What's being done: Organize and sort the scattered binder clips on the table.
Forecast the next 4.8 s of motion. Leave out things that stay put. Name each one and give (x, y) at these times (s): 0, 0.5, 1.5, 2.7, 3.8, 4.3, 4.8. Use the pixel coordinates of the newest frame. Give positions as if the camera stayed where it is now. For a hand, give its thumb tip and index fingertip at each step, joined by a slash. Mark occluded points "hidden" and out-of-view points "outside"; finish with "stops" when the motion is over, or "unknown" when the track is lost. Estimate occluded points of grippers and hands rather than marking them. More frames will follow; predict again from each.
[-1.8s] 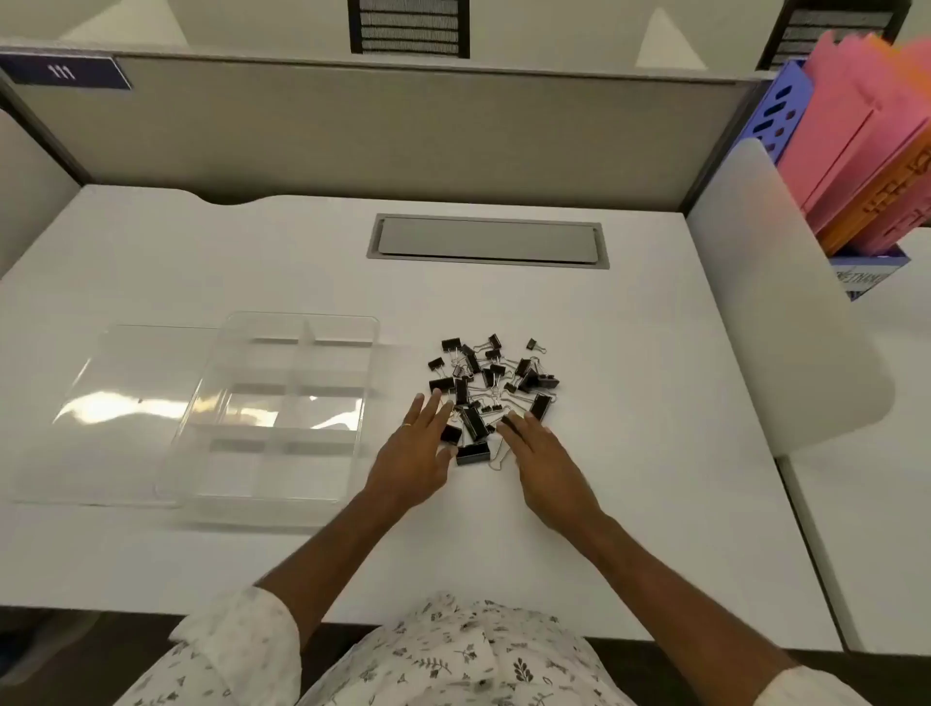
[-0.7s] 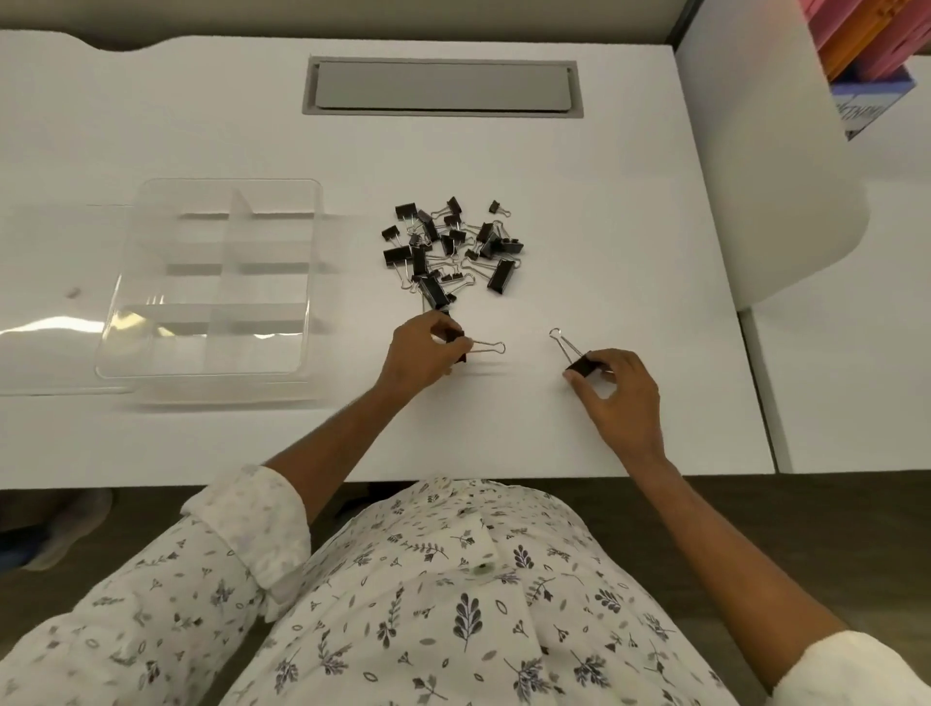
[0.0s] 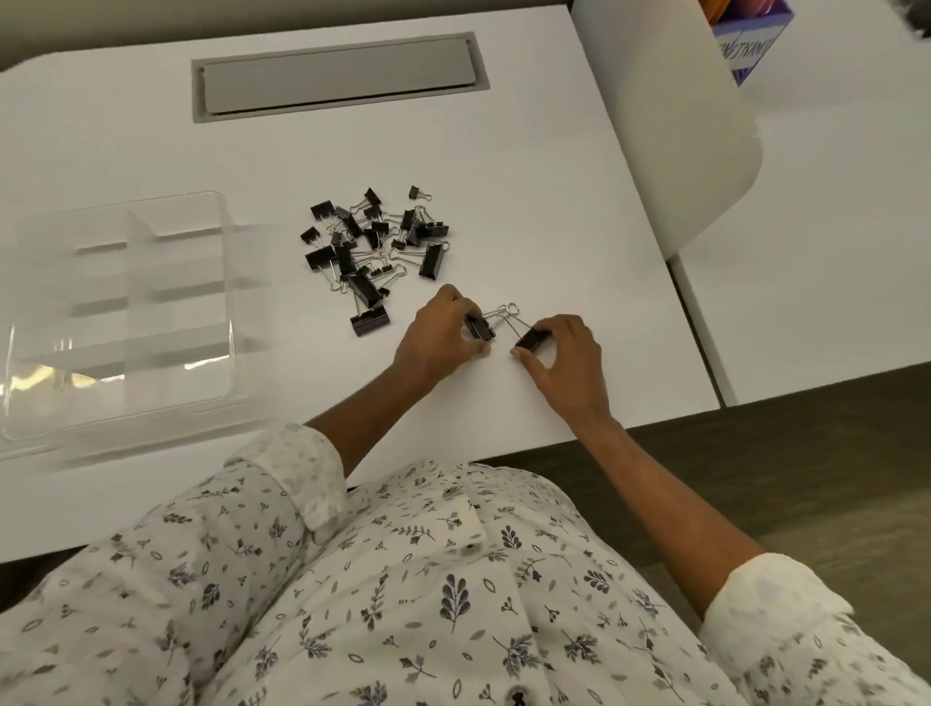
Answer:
large black binder clip: (432, 261) (432, 261) (436, 296) (551, 287) stops
large black binder clip: (364, 288) (364, 288) (357, 293) (484, 282) stops
large black binder clip: (370, 320) (370, 320) (370, 320) (370, 320) (360, 345) (403, 362) (560, 324)
left hand: (490, 351)/(478, 321) (414, 339)/(400, 309) (370, 327)/(354, 281) (482, 299)/(488, 259) (352, 355)/(349, 336) (351, 364)/(353, 334) (372, 375)/(359, 333)
right hand: (516, 349)/(537, 330) (480, 320)/(491, 291) (428, 309)/(424, 287) (566, 317)/(543, 283) (385, 359)/(372, 331) (393, 365)/(399, 348) (544, 328)/(553, 316)

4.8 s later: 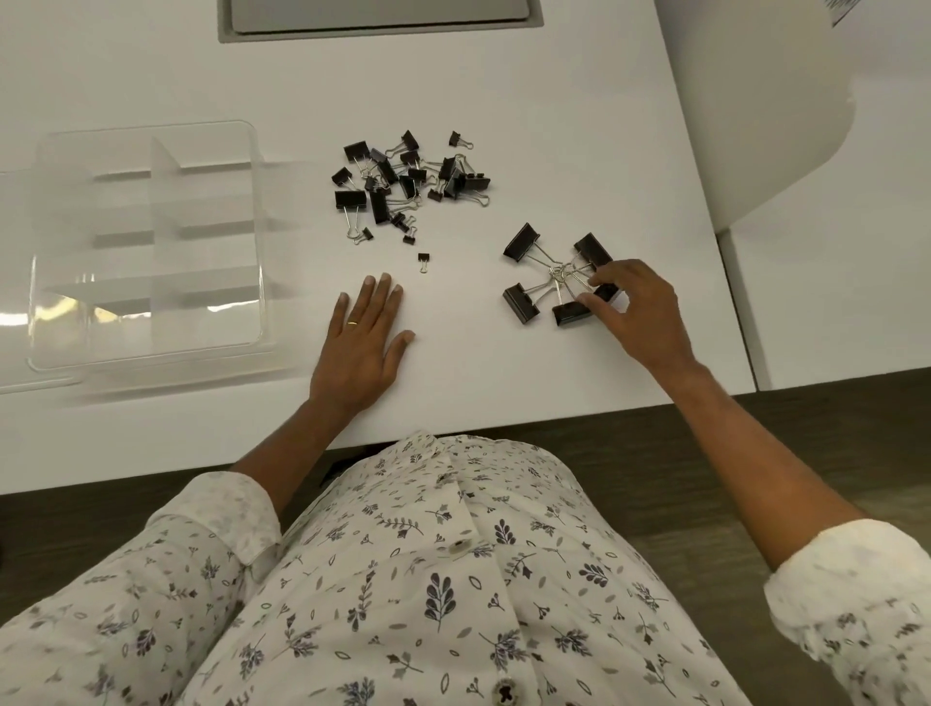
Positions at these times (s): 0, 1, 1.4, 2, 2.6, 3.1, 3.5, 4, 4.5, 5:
medium black binder clip: hidden hidden (447, 168) (481, 174) (515, 179) (536, 177) (556, 178) (561, 188) stops
medium black binder clip: hidden hidden hidden hidden hidden (380, 172) (497, 183) (506, 189) stops
medium black binder clip: (380, 207) (380, 207) (380, 207) (413, 225) (412, 225) (412, 225) (412, 225) (412, 225) (414, 235) (477, 175)
medium black binder clip: (349, 199) (349, 199) (349, 199) (366, 222) (365, 217) (349, 215) (334, 214) (338, 220) (341, 226) (346, 179)
left hand: (403, 332)/(391, 287) (405, 329)/(392, 289) (389, 282)/(386, 254) (364, 237)/(364, 220) (367, 234)/(364, 196) (403, 182)/(375, 164) (524, 192)/(486, 180) (395, 204)/(401, 183) (341, 239)/(349, 227) (368, 171)/(367, 174)
right hand: (586, 297)/(596, 284) (524, 270)/(514, 259) (469, 219)/(464, 176) (430, 230)/(429, 229) (502, 201)/(516, 163) (533, 194)/(542, 157) (556, 194)/(558, 160) (508, 203)/(504, 177) (438, 244)/(410, 228) (468, 189)/(472, 173)

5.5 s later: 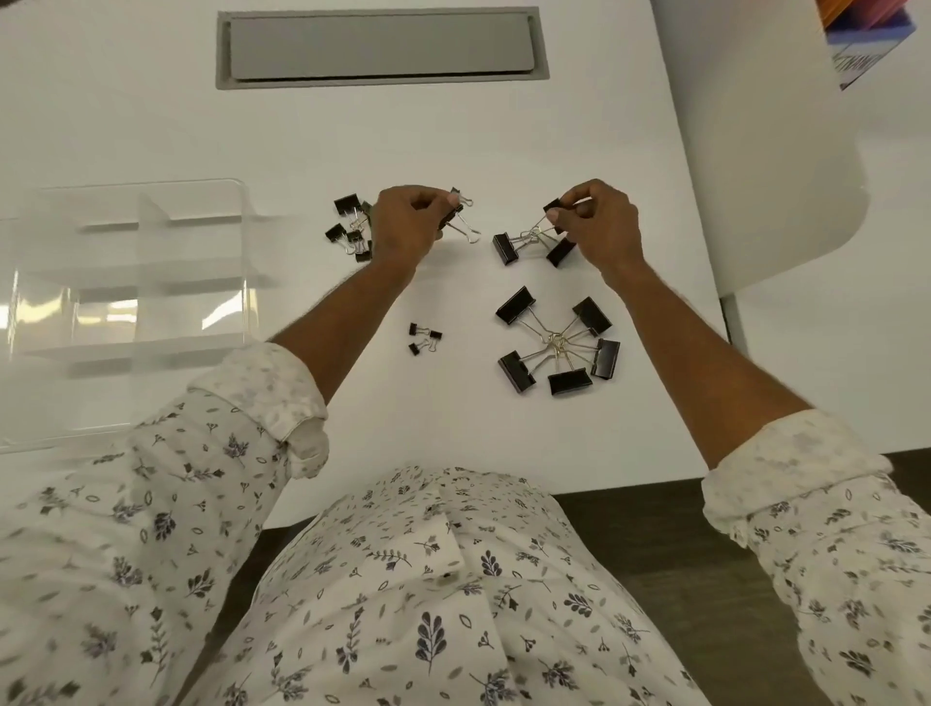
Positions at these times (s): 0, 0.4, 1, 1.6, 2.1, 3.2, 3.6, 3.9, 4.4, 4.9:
medium black binder clip: (447, 214) (499, 198) (513, 208) stops
tiny black binder clip: (415, 348) (415, 348) (415, 348) (415, 348) (415, 348) (415, 348) (415, 348) (415, 348) (373, 389) hidden
tiny black binder clip: (435, 335) (435, 335) (435, 335) (435, 335) (433, 335) hidden hidden (389, 385) hidden hidden
left hand: (457, 194)/(453, 201) (499, 193)/(501, 192) (489, 191)/(501, 188) (370, 288)/(374, 255) (357, 342)/(354, 307) (309, 390)/(319, 354) (309, 390)/(317, 354) (339, 389)/(347, 357) (351, 397)/(351, 370) (372, 412)/(379, 387)
right hand: (553, 216)/(564, 208) (558, 206)/(557, 200) (566, 208)/(551, 195) (425, 306)/(419, 272) (434, 355)/(427, 330) (351, 359)/(339, 334) (414, 388)/(392, 369) (402, 395)/(400, 379) (382, 383)/(376, 367) (385, 347)/(371, 331)

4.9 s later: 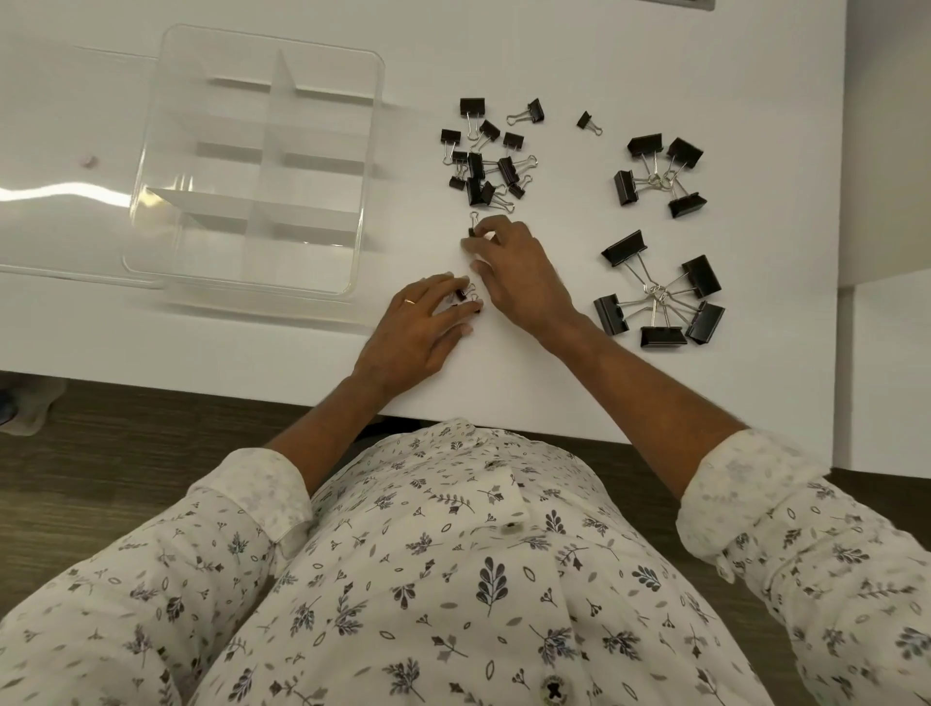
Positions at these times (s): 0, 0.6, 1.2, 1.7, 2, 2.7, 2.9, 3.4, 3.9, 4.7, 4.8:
black binder clip: hidden hidden (512, 169) (512, 169) (512, 169) (512, 169) (512, 169) (512, 169) (512, 169) (518, 198) (520, 195)
small black binder clip: (449, 137) (449, 137) (449, 137) (449, 137) (449, 137) (449, 137) (449, 137) (452, 153) (449, 169) (449, 161) (450, 159)
small black binder clip: hidden hidden (566, 164) (566, 164) (566, 164) (567, 173) (568, 176) (522, 230) stops
small black binder clip: hidden (457, 182) (468, 172) (458, 230) (488, 237) stops
small black binder clip: (474, 233) hidden hidden hidden hidden (518, 250) stops
left hand: (463, 322)/(472, 300) (455, 275)/(458, 257) (451, 199)/(459, 182) (421, 176)/(434, 143) (441, 180)/(446, 154) (440, 183)/(444, 154) (441, 183)/(444, 154) (440, 185)/(446, 164) (442, 184)/(440, 169) (461, 191)/(467, 168) (456, 188)/(459, 159)
right hand: (486, 262)/(474, 243) (488, 225)/(488, 200) (508, 245)/(497, 237) (478, 237)/(473, 228) (503, 250)/(511, 230) (565, 192)/(562, 166) (583, 203)/(576, 183) (535, 268)/(547, 239) (517, 251)/(525, 223) (525, 207)/(529, 202) (525, 203)/(528, 187)

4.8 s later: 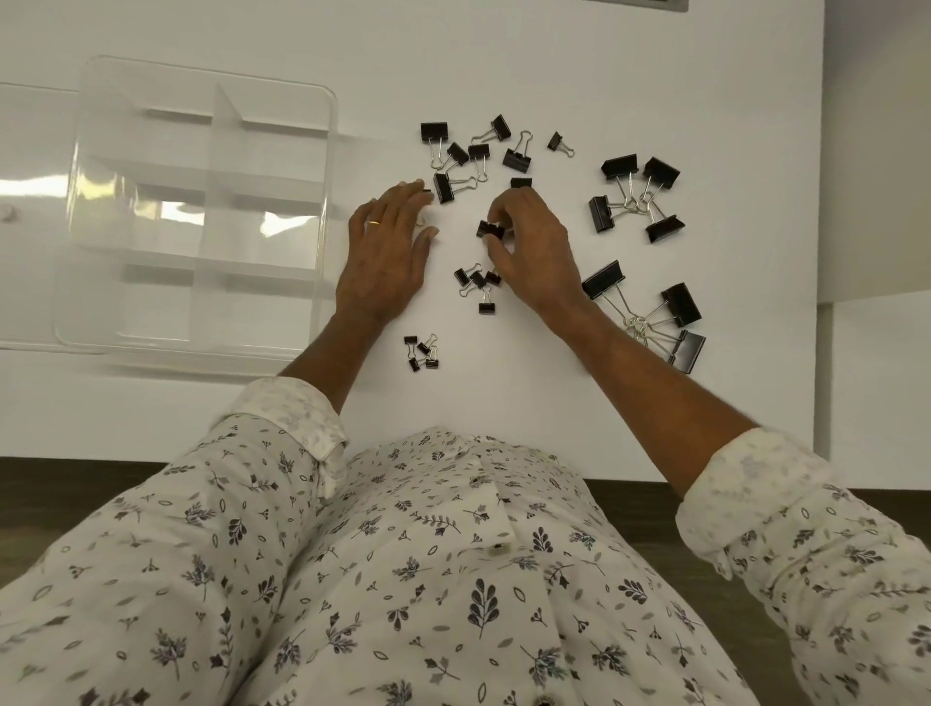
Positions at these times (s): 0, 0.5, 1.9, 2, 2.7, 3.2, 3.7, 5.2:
black binder clip: (490, 230) (459, 234) (419, 251) (422, 249) (418, 254) (430, 270) stops
black binder clip: (442, 188) (447, 206) (403, 245) (399, 239) hidden hidden hidden hidden
black binder clip: (433, 132) (433, 132) (433, 132) (436, 129) (449, 122) (454, 235) (447, 241) (447, 241)
small black binder clip: (412, 194) (412, 189) (406, 176) stops
small black binder clip: (521, 183) (521, 183) (521, 183) (521, 183) (521, 183) (521, 183) hidden (509, 199)
left hand: (421, 226)/(423, 193) (391, 230)/(396, 179) (419, 259)/(406, 220) (424, 254)/(394, 206) (430, 262)/(420, 240) (444, 270)/(436, 226) (437, 262)/(418, 228) (402, 228)/(407, 202)
right hand: (495, 238)/(498, 222) (469, 243)/(453, 213) (462, 149)/(439, 113) (452, 141)/(432, 112) (464, 144)/(459, 125) (452, 220)/(471, 214) (516, 164)/(521, 158) (521, 205)/(519, 178)

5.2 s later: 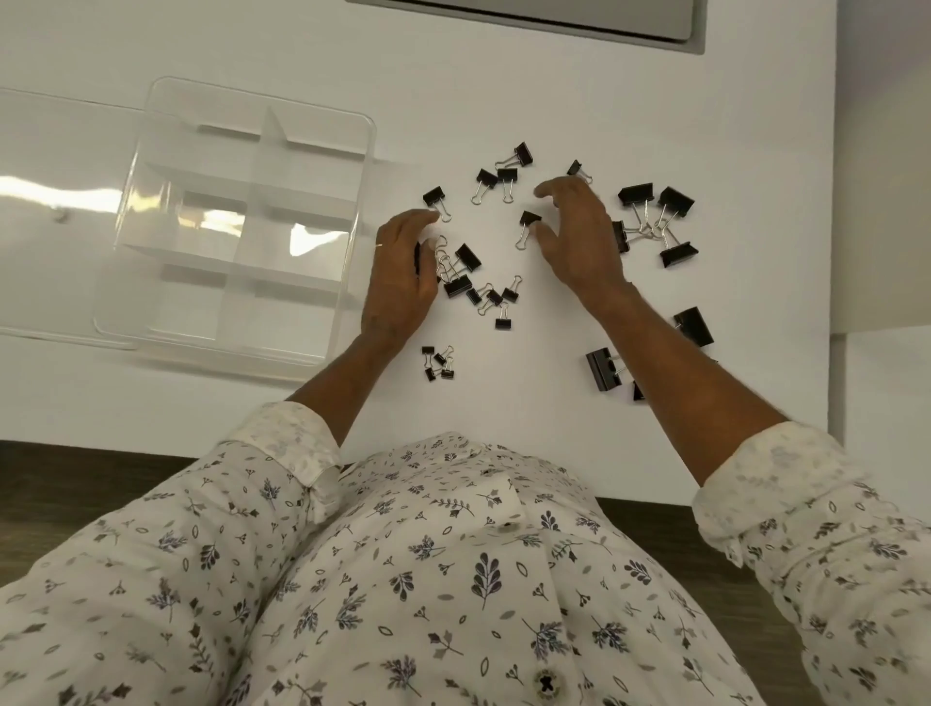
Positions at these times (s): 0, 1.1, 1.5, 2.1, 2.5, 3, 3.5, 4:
small black binder clip: (433, 195) (471, 199) (478, 187) stops
small black binder clip: (522, 154) (508, 173) (506, 159) stops
small black binder clip: (575, 167) (575, 167) (575, 167) (514, 266) (517, 279) (520, 295) (522, 309) (522, 309)
small black binder clip: (474, 296) (474, 296) (474, 296) (474, 296) (474, 296) (486, 322) stops
tiny black binder clip: (447, 374) (447, 374) (447, 374) (447, 374) (447, 374) (447, 374) (447, 379) (480, 396)
left hand: (426, 243)/(433, 219) (484, 212)/(489, 177) (488, 202)/(488, 167) (449, 242)/(456, 231) (449, 282)/(452, 270) (432, 323)/(446, 310) (426, 400)/(421, 378) (414, 383)/(420, 362)
right hand: (541, 226)/(540, 201) (530, 187)/(505, 172) (589, 181)/(571, 166) (520, 275)/(507, 268) (493, 312)/(486, 289) (518, 336)/(507, 314) (454, 392)/(453, 379) (469, 400)/(467, 381)

